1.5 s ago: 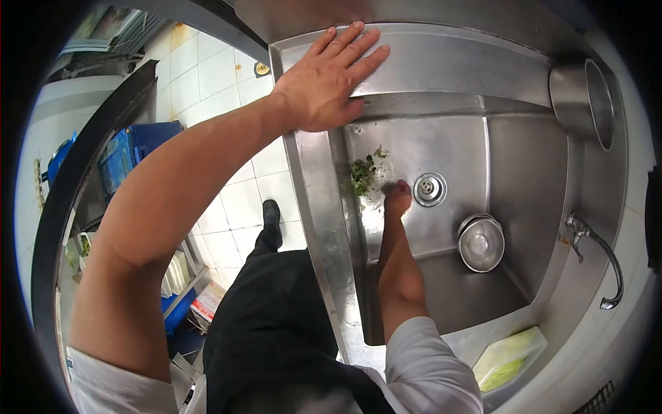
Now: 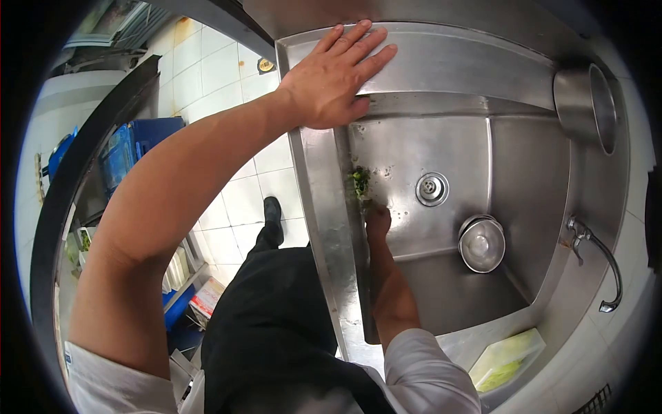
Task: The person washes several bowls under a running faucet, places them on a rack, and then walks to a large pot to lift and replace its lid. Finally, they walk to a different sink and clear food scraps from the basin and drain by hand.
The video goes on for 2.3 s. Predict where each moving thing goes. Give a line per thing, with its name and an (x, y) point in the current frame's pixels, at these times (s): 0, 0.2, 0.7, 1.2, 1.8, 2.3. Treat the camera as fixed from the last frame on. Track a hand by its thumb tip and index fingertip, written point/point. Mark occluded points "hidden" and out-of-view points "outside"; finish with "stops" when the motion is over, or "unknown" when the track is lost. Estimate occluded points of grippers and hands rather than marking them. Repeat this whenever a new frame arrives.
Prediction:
clump of green vegetable scraps: (359, 182) (360, 181) (356, 172) (356, 184) (359, 190) (370, 257)
right hand: (374, 208)/(375, 205) (364, 191)/(363, 191) (364, 176)/(367, 169) (364, 177)/(363, 171) (358, 187)/(360, 184) (365, 232)/(362, 236)

